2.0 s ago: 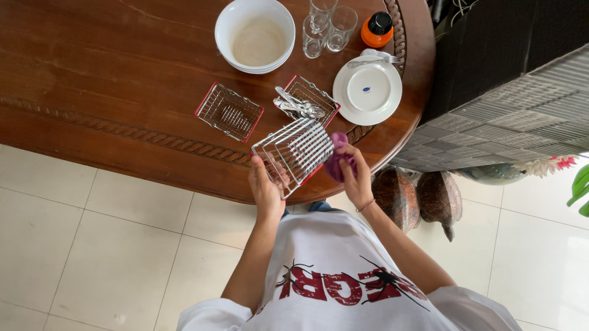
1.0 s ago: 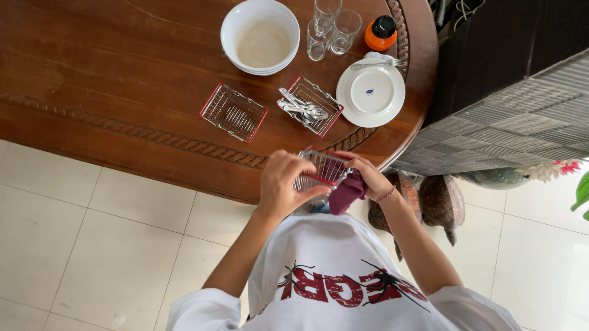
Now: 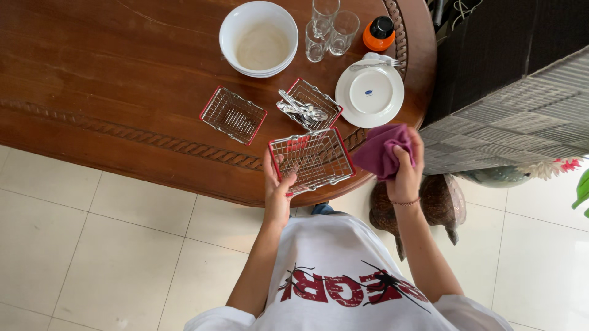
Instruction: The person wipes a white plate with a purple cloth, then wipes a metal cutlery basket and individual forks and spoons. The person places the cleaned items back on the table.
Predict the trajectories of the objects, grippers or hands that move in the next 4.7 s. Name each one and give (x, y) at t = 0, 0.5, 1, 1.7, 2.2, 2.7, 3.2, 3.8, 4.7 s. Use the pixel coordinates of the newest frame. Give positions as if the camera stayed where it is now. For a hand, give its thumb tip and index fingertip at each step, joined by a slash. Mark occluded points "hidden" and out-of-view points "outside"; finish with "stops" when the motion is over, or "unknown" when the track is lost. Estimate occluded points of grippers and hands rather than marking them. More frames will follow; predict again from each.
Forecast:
wire basket with red trim: (311, 162) (334, 168) (328, 170) (324, 165) (322, 166) (313, 165) (312, 163) (320, 165) (334, 168)
purple cloth: (383, 151) (324, 174) (328, 166) (321, 168) (316, 177) (331, 143) (324, 153) (337, 156) (345, 183)
left hand: (294, 176)/(269, 148) (323, 180)/(302, 151) (320, 178)/(297, 146) (314, 179)/(292, 142) (312, 182)/(292, 142) (301, 170)/(282, 139) (297, 166)/(282, 142) (314, 182)/(296, 144) (322, 190)/(305, 150)
right hand: (395, 148)/(405, 127) (319, 187)/(311, 169) (323, 166)/(325, 149) (324, 184)/(311, 166) (315, 189)/(305, 177) (331, 171)/(323, 156) (328, 175)/(314, 170) (333, 178)/(325, 167) (343, 191)/(332, 179)

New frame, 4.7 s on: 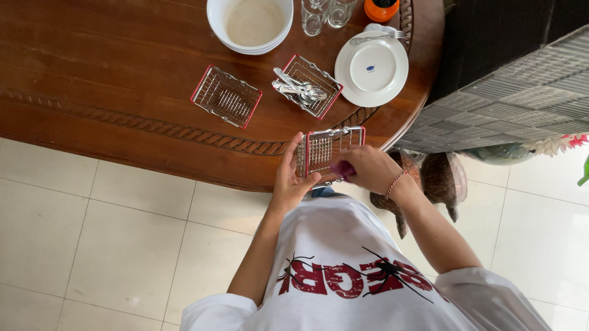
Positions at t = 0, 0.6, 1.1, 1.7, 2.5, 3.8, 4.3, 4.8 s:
wire basket with red trim: (331, 154) (330, 161) (295, 162) (303, 161) (309, 153) stops
purple cloth: (343, 169) (321, 168) (346, 175) (379, 182) (373, 169) (384, 169) (385, 178) (389, 183)
silver fork: (377, 37) (377, 37) (377, 37) (377, 37) (377, 37) (334, 103) (300, 152) (297, 158)
left hand: (320, 177)/(301, 135) (315, 177)/(298, 139) (278, 180)/(258, 147) (284, 173)/(273, 151) (337, 97)/(341, 88) (295, 137)/(294, 140) (283, 164)/(286, 160) (281, 129)/(287, 123)
right hand: (341, 177)/(330, 165) (326, 181)/(317, 170) (350, 191)/(342, 185) (379, 183)/(370, 171) (376, 174)/(370, 162) (383, 176)/(381, 163) (387, 187)/(382, 172) (389, 190)/(385, 175)

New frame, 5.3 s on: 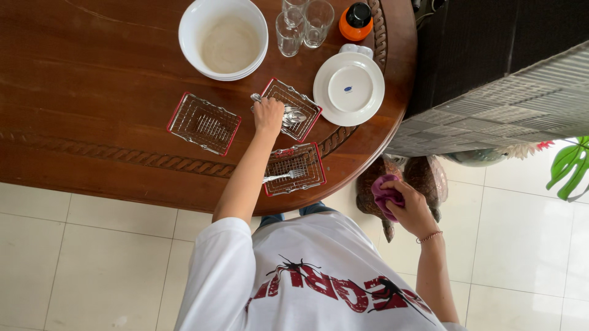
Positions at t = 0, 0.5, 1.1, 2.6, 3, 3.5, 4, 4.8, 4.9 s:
purple cloth: (387, 195) (379, 183) (324, 140) (353, 140) (327, 151) (324, 155) (319, 164) (323, 174) (324, 175)
silver spoon: (285, 114) (282, 106) (306, 164) (310, 167) (314, 172) (298, 154) (334, 141) (327, 152) (330, 150)
left hand: (274, 112)/(274, 114) (269, 106)/(267, 99) (303, 170)/(307, 171) (300, 173)/(307, 177) (308, 177)/(311, 177) (294, 169)/(296, 158) (322, 183)/(299, 151) (311, 182)/(303, 166) (306, 174)/(291, 152)
right hand: (388, 203)/(384, 187) (378, 191)/(376, 174) (319, 160)/(314, 143) (350, 146)/(344, 130) (326, 153)/(318, 142) (346, 143)/(335, 138) (336, 145)/(324, 143) (322, 156)/(321, 154) (326, 153)/(321, 155)

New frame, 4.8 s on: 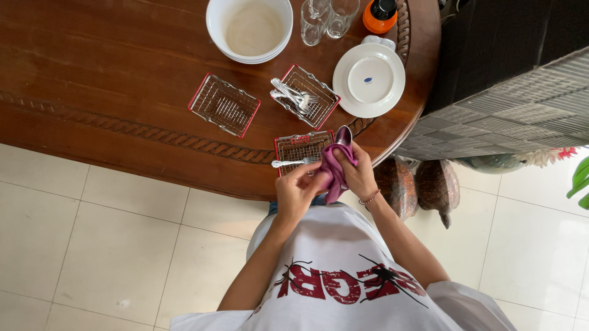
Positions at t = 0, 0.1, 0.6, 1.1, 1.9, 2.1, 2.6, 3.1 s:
purple cloth: (335, 170) (336, 171) (335, 171) (335, 176) (333, 201) (329, 202) (343, 194) (333, 173)
silver spoon: (341, 147) (344, 146) (342, 144) (338, 155) (307, 170) (306, 164) (279, 144) (323, 177)
left hand: (323, 177)/(316, 161) (319, 168)/(305, 146) (328, 182)/(294, 139) (330, 184)/(323, 172) (311, 163)/(319, 162) (309, 162)/(324, 168) (289, 152)/(299, 163) (321, 179)/(321, 196)
right hand: (336, 152)/(335, 150) (340, 150)/(335, 151) (341, 149)/(334, 152) (330, 165)/(335, 157) (320, 188)/(319, 179) (317, 187)/(316, 177) (336, 182)/(335, 174) (328, 164)/(329, 148)

